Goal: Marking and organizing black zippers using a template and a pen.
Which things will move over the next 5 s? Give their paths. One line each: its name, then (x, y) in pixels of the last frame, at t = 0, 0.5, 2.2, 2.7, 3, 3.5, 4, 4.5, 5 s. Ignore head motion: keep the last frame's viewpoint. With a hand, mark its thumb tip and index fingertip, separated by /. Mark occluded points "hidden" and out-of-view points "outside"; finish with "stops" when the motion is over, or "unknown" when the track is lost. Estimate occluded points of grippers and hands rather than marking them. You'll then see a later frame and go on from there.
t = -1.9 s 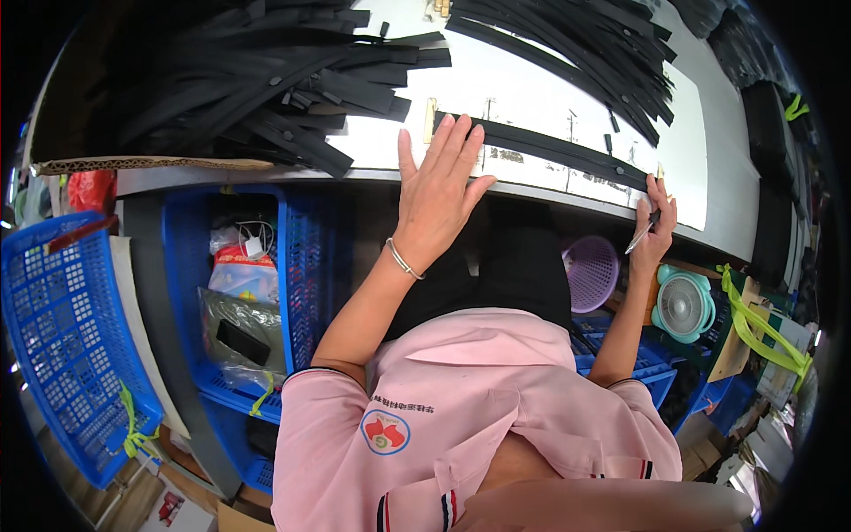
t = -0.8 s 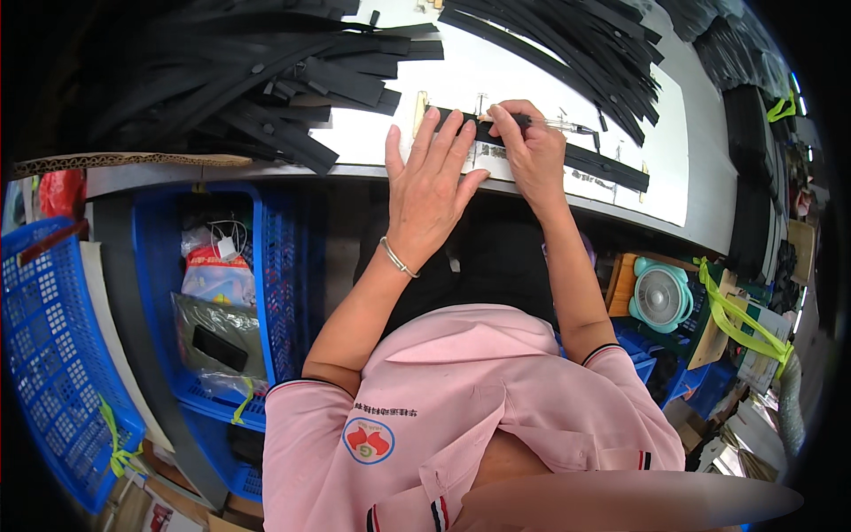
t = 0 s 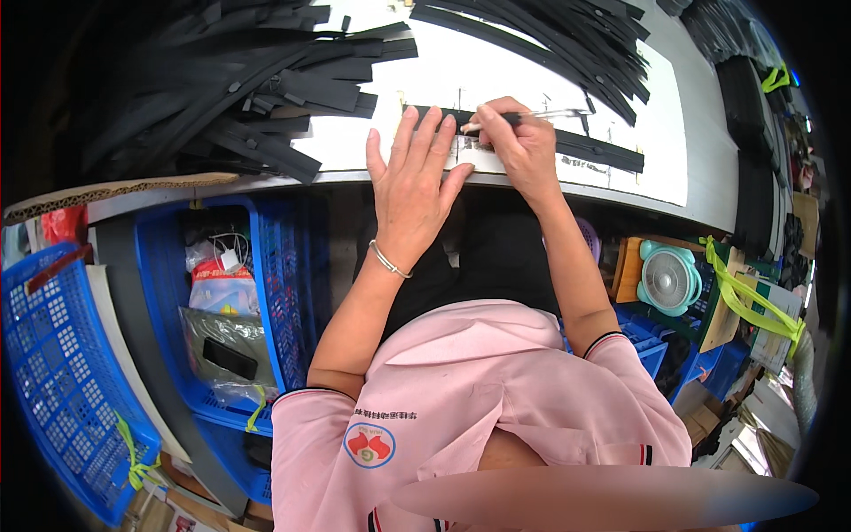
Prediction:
pen with clear barrel and black grip: (524, 118) (598, 136) (634, 169) (681, 197) (637, 175) (598, 198) (603, 200) (643, 200) (639, 149)
black zipper: (529, 133) (534, 136) (531, 135) (550, 138) (543, 137) (539, 135) (528, 133) (526, 130) (536, 136)
left hand: (464, 169)/(449, 123) (458, 169)/(447, 123) (520, 142)/(521, 135) (515, 138)/(515, 131) (511, 138)/(512, 129) (510, 140)/(515, 131) (592, 161)/(595, 155) stops
right hand: (481, 114)/(475, 123) (562, 119)/(560, 122) (603, 153)/(598, 149) (660, 170)/(657, 164) (620, 148)/(627, 135) (600, 167)/(613, 154) (604, 167)/(614, 153) (633, 163)/(636, 147) (614, 136)/(607, 141)

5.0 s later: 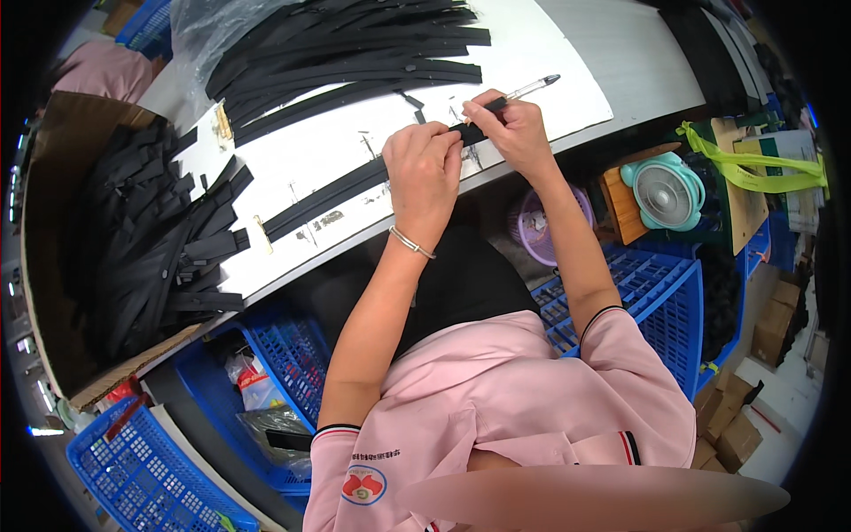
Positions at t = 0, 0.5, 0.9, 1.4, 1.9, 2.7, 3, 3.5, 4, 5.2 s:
pen with clear barrel and black grip: (508, 98) (498, 103) (503, 104) (521, 96) (541, 88) (544, 92) (516, 144) (477, 195) (521, 168) (349, 155)
black zipper: (387, 168) (384, 168) (384, 168) (381, 164) (352, 111) (358, 118) stops
black zipper: hidden hidden hidden hidden hidden (212, 212) (318, 184) (361, 187) (374, 165) (364, 176)
left hand: (457, 145)/(455, 138) (459, 145)/(457, 136) (459, 144)/(458, 137) (462, 149)/(457, 131) (433, 118)/(412, 89) (289, 177)/(289, 167) (383, 151)/(382, 142) (419, 178)/(426, 157) (364, 224)/(328, 196) (355, 235)/(302, 210)
right hand: (468, 107)/(471, 115) (462, 115)/(468, 120) (467, 122)/(478, 132) (483, 115)/(483, 125) (502, 94)/(495, 101) (495, 90)/(484, 89) (470, 124)/(465, 106) (463, 165)/(455, 150) (497, 148)/(496, 125) (312, 180)/(318, 181)

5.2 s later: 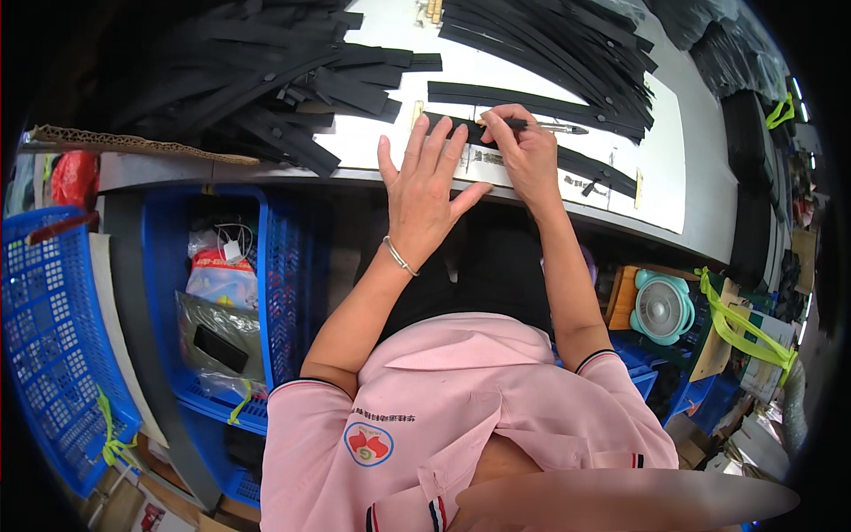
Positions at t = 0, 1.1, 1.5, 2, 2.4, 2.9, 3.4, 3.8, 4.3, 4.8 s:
pen with clear barrel and black grip: (535, 126) (530, 132) (602, 153) (593, 150) (591, 149) (638, 168) (644, 173) (641, 172) (638, 179) (623, 171)
left hand: (483, 187)/(461, 133) (482, 187)/(464, 133) (483, 187)/(462, 133) (544, 205)/(537, 156) unknown
right hand: (489, 118)/(485, 122) (490, 135)/(486, 143) (569, 138)/(563, 142) (563, 136)/(558, 142) (560, 144)/(554, 154) (606, 155)/(596, 159) (621, 159)/(612, 164) (617, 156)/(609, 164) (615, 167)/(607, 174) (606, 171)/(599, 175)

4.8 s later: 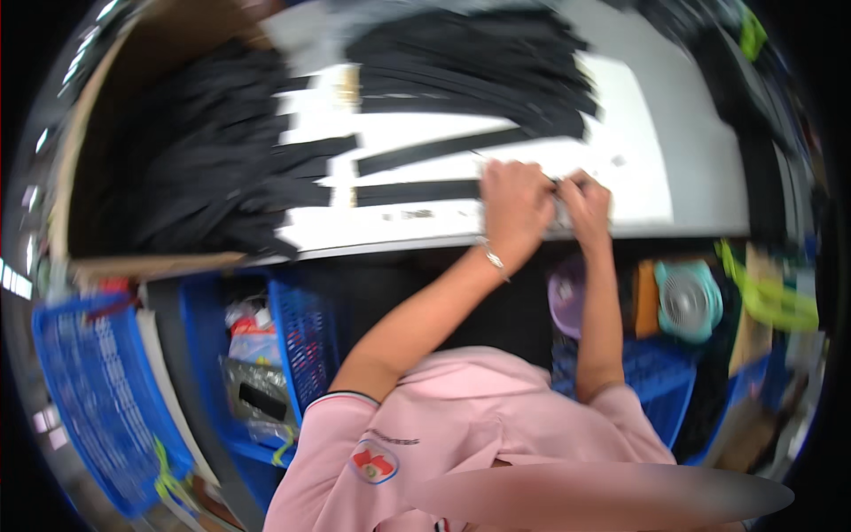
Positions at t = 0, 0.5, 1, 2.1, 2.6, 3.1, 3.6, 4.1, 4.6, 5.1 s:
pen with clear barrel and black grip: (585, 177) (619, 178) (624, 174) (589, 178) (577, 176) (576, 185) (522, 243) (581, 241) (526, 201) (454, 171)
black zipper: (476, 189) (481, 178) (465, 135) stops
black zipper: hidden hidden hidden hidden hidden (273, 173) (419, 200) (475, 190) stops
left hand: (549, 199)/(550, 191) (547, 210)/(539, 172) (521, 302)/(526, 281) (534, 393)/(529, 390) (260, 190)/(252, 173) (351, 160)/(354, 155) (480, 213)/(492, 193) (416, 235)/(396, 198) stops
right hand: (564, 183)/(562, 188) (603, 163)/(594, 163) (603, 155)/(594, 150) (571, 152)/(590, 147) (567, 153)/(583, 146) (568, 154)/(582, 150) (510, 216)/(525, 194) (571, 213)/(581, 189) (484, 179)/(476, 167) (417, 178)/(424, 183)

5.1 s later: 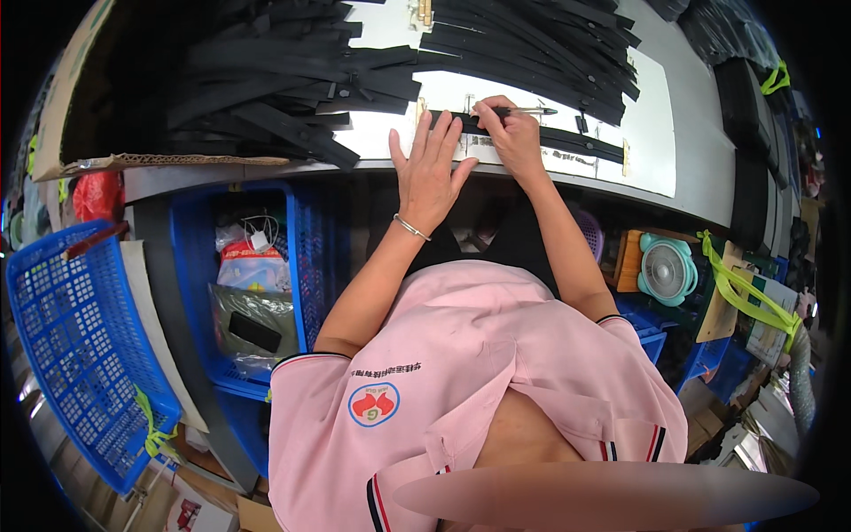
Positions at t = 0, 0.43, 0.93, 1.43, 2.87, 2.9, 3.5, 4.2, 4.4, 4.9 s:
pen with clear barrel and black grip: (513, 110) (507, 116) (500, 117) (581, 128) (609, 139) (621, 142) (621, 141) (616, 143) (617, 140) (634, 147)
left hand: (472, 161)/(458, 123) (472, 162)/(459, 124) (470, 162)/(459, 123) (466, 163)/(454, 126) (514, 177)/(516, 140) (514, 177)/(516, 140) (584, 154)/(585, 142) (581, 151)/(584, 143) (582, 150)/(585, 142) (567, 155)/(570, 130)
right hand: (479, 109)/(479, 114) (475, 112)/(475, 115) (470, 122)/(471, 127) (552, 117)/(546, 124) (576, 132)/(567, 136) (591, 131)/(582, 136) (603, 130)/(593, 136) (598, 137)/(590, 142) (597, 134)/(589, 141) (615, 132)/(608, 139)

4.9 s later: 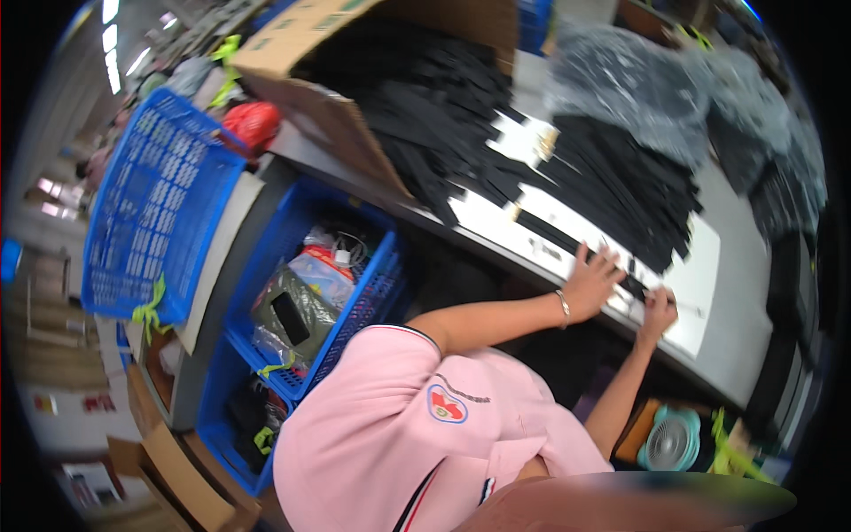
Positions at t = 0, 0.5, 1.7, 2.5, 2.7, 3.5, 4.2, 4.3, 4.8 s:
pen with clear barrel and black grip: (673, 302) (677, 299) (638, 305) (637, 329) (639, 329) (585, 235) (577, 236) (574, 236) (595, 249)
black zipper: (588, 253) (592, 226) (599, 231) stops
black zipper: hidden hidden (555, 244) (585, 258) stops
left hand: (613, 292)/(621, 271) (584, 237)/(596, 223) (604, 272)/(614, 254) (545, 259)/(548, 235) (530, 254)/(533, 225) stops
right hand: (660, 286)/(653, 291) (663, 281)/(655, 283) (641, 282)/(651, 268) (632, 311)/(654, 296) (635, 311)/(655, 296) (561, 222)/(557, 225) (554, 225)/(552, 230) (552, 228)/(550, 232) (573, 239)/(567, 243)

